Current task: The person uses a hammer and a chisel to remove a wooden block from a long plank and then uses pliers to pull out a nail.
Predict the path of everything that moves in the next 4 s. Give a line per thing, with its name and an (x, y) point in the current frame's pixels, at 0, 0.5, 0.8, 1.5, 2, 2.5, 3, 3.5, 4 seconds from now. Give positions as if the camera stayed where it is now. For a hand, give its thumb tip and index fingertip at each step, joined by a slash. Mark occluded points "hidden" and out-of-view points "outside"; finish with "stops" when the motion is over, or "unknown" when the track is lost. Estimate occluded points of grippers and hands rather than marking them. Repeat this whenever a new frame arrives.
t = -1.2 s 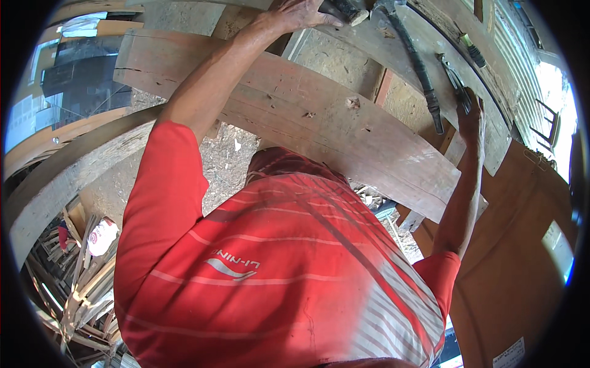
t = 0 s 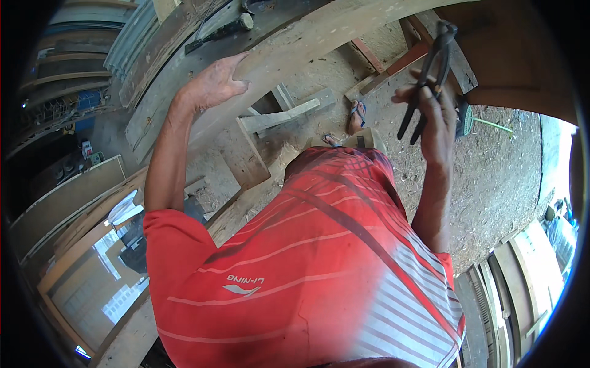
black metal pincer pliers: (432, 74) (328, 99) (332, 94) (332, 96) (317, 100) (289, 127) (326, 101) (330, 96) (304, 100)
long wooden plank: (295, 53) (287, 54) (284, 55) (275, 60) (269, 65) (265, 67) (262, 65) (259, 69) (259, 69)
left hand: (246, 85)/(256, 56) (254, 83)/(258, 56) (255, 81)/(259, 56) (212, 118)/(198, 107) (209, 115)/(194, 106) (210, 121)/(193, 111) (203, 111)/(187, 98) stops
right hand: (424, 88)/(412, 73) (333, 105)/(327, 98) (338, 100)/(328, 92) (326, 98)/(327, 112) (309, 103)/(306, 114) (281, 138)/(280, 137) (329, 110)/(318, 112) (330, 100)/(316, 104) (295, 98)/(290, 109)

